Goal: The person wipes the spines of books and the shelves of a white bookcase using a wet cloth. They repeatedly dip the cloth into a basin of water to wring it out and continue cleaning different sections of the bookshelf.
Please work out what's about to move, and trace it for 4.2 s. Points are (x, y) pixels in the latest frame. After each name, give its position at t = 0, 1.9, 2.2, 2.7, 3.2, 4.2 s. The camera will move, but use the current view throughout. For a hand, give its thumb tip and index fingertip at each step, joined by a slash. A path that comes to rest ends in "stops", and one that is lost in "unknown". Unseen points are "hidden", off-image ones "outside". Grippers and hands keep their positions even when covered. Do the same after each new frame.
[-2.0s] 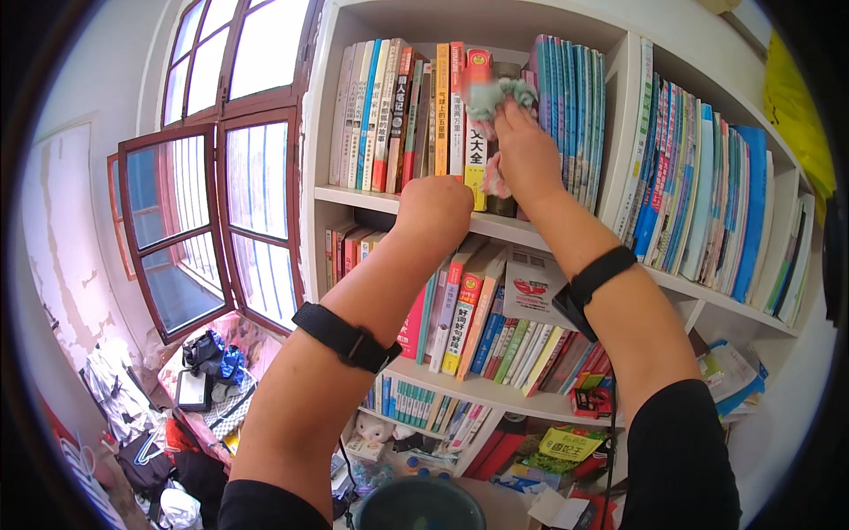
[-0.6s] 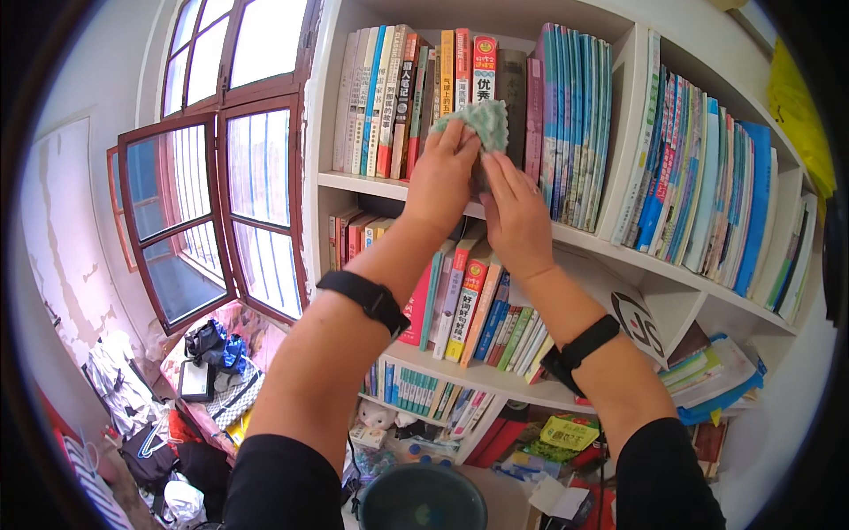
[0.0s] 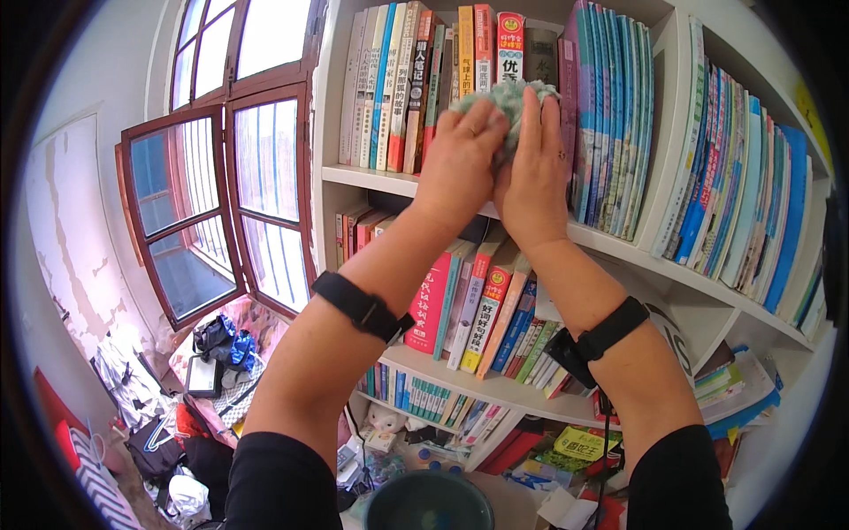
green and pink cleaning cloth: (507, 106) (405, 94) (406, 78) (366, 78) (465, 46) (627, 88)
left hand: (487, 148)/(502, 122) (396, 123)/(404, 106) (395, 99)/(401, 85) (360, 114)/(359, 94) (467, 88)/(466, 65) (602, 97)/(614, 83)
right hand: (508, 153)/(528, 98) (482, 167)/(464, 133) (483, 165)/(465, 132) (486, 165)/(468, 132) (487, 171)/(471, 136) (573, 190)/(589, 143)

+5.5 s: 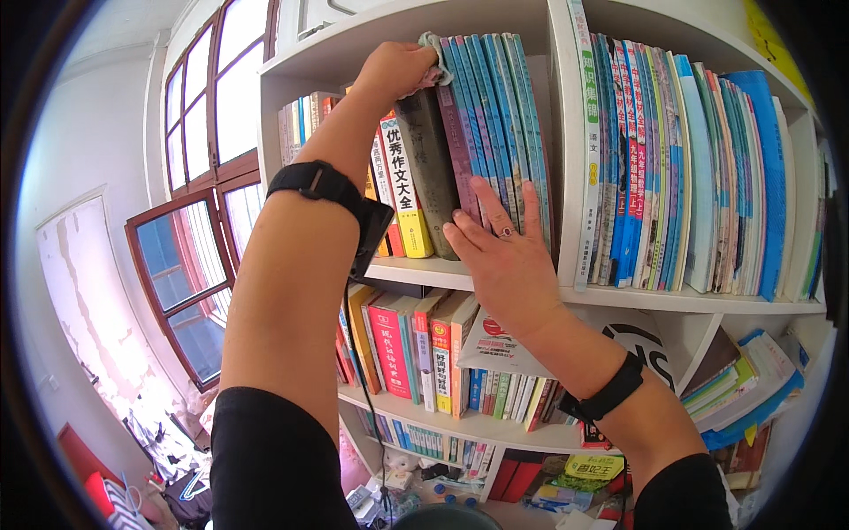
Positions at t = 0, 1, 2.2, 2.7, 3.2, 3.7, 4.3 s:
green and pink cleaning cloth: (432, 61) (385, 76) (295, 228) (441, 235) (523, 252) (657, 67) (622, 226)
left hand: (428, 65)/(429, 82) (346, 69)/(378, 50) (303, 238)/(301, 235) (462, 261)/(461, 261) (531, 281)/(529, 271) (657, 81)/(651, 74) (608, 266)/(617, 256)
right hand: (476, 257)/(456, 229) (462, 253)/(447, 227) (450, 277)/(447, 246) (485, 270)/(460, 237) (552, 324)/(547, 272) (675, 98)/(667, 64) (625, 277)/(624, 277)

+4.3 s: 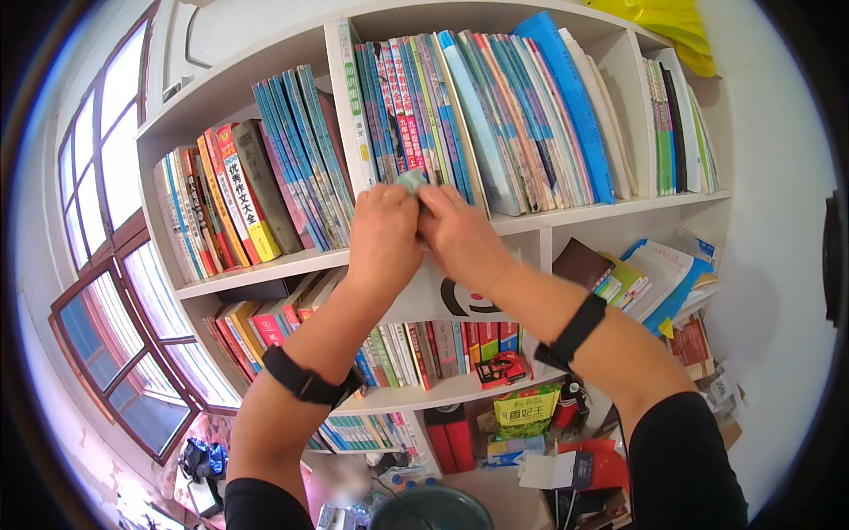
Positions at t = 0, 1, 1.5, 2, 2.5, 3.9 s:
green and pink cleaning cloth: (413, 182) (572, 184) (624, 176) (645, 187) (658, 190) hidden
left hand: (410, 217)/(414, 206) (568, 213)/(572, 206) (610, 198)/(618, 184) (638, 206)/(645, 177) (649, 203)/(660, 172) (638, 192)/(633, 171)
right hand: (430, 221)/(429, 221) (584, 215)/(581, 211) (621, 193)/(628, 182) (647, 195)/(654, 186) (658, 196)/(660, 185) (665, 184)/(670, 172)

